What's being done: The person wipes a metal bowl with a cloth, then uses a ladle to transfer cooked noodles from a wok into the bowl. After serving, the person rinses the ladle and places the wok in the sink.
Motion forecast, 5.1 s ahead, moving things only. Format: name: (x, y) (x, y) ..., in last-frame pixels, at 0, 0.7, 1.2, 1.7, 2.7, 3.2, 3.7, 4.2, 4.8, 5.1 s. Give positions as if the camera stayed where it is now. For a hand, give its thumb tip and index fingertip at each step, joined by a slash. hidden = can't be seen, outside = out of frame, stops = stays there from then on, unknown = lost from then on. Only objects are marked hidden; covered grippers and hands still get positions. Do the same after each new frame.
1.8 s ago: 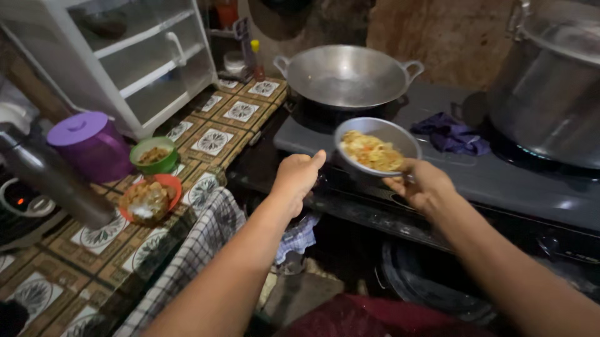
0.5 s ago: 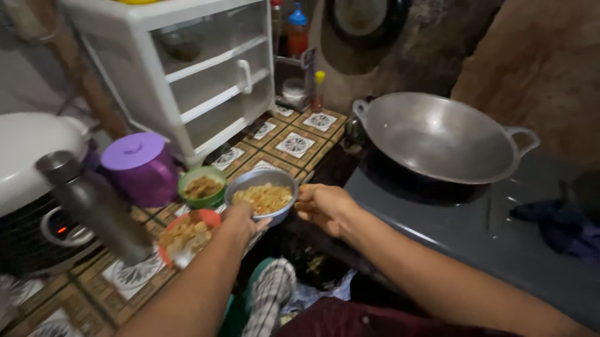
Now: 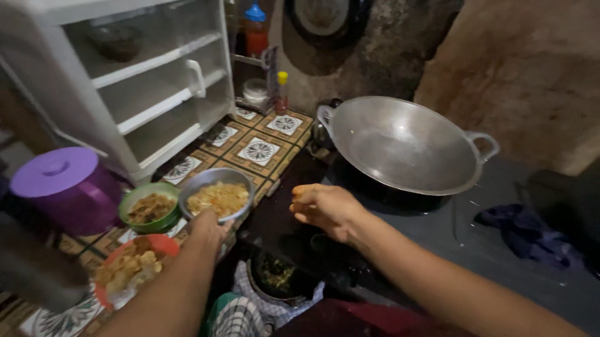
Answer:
metal bowl of noodles: (217, 197) (211, 184) (211, 184) (211, 184) (211, 184) (211, 184) (211, 184) (211, 184) hidden hidden
purple cloth: (530, 234) (503, 222) (380, 220) (304, 168) (321, 139) (326, 155) (337, 150) (424, 249) outside outside
silver wok: (405, 145) (405, 145) (405, 145) (405, 145) (400, 142) (402, 138) (430, 151) outside outside outside
left hand: (213, 209)/(205, 208) (329, 198)/(331, 200) (384, 233)/(383, 204) (296, 125)/(295, 116) (331, 122)/(331, 126) (328, 130)/(321, 132) (340, 129)/(332, 126) (429, 235)/(424, 228) outside outside
right hand: (299, 199)/(293, 192) (499, 228)/(520, 218) (415, 175)/(408, 165) (413, 165)/(406, 158) (416, 158)/(407, 155) (423, 152)/(413, 148) (502, 148)/(500, 135) outside unknown

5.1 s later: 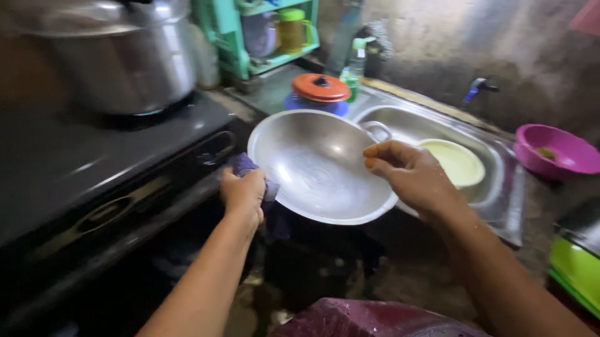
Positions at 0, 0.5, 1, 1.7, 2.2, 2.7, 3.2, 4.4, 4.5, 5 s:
purple cloth: (257, 180) (321, 160) (352, 123) (363, 123) (343, 138) (346, 149) (344, 129) (307, 195) (290, 208) (182, 292)
silver wok: (322, 167) (366, 139) (385, 122) (393, 119) (390, 123) (391, 135) stops
slotted metal spatula: (428, 179) (428, 179) (428, 179) (424, 175) (427, 146) (404, 156) (400, 161) (406, 149) stops
left hand: (261, 173)/(247, 165) (329, 144)/(314, 137) (361, 115)/(349, 110) (373, 115)/(359, 111) (367, 126)/(356, 123) (365, 138)/(348, 137) (361, 110)/(344, 113) (305, 179)/(294, 174) (278, 192)/(271, 190) (143, 255)/(142, 240)
right hand: (371, 166)/(368, 156) (434, 157)/(429, 153) (438, 142)/(435, 142) (436, 189)/(429, 187) (472, 145)/(456, 145) (439, 172)/(428, 169) (417, 189)/(412, 188) (328, 130)/(316, 132) (308, 141)/(299, 144) (192, 270)/(165, 241)

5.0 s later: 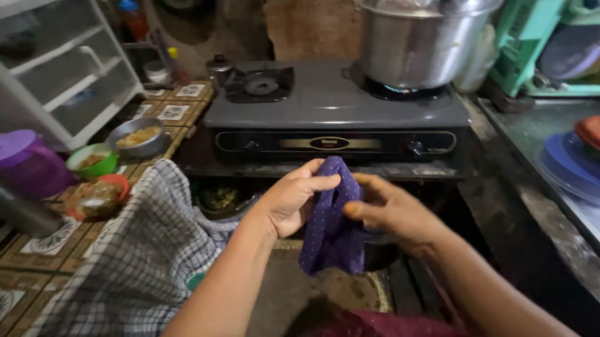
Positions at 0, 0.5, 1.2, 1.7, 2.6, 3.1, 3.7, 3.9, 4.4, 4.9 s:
purple cloth: (333, 220) (332, 201) (303, 175) (281, 134) (271, 102) (271, 102) hidden hidden hidden hidden
left hand: (336, 177)/(339, 169) (281, 164)/(268, 158) (294, 160)/(292, 156) (255, 115)/(252, 119) (252, 106)/(250, 105) (409, 121)/(398, 100) outside outside outside outside
right hand: (351, 209)/(347, 182) (351, 165)/(341, 176) (322, 157)/(329, 125) (271, 130)/(273, 113) (279, 99)/(297, 80) (453, 137)/(505, 119) outside outside outside outside

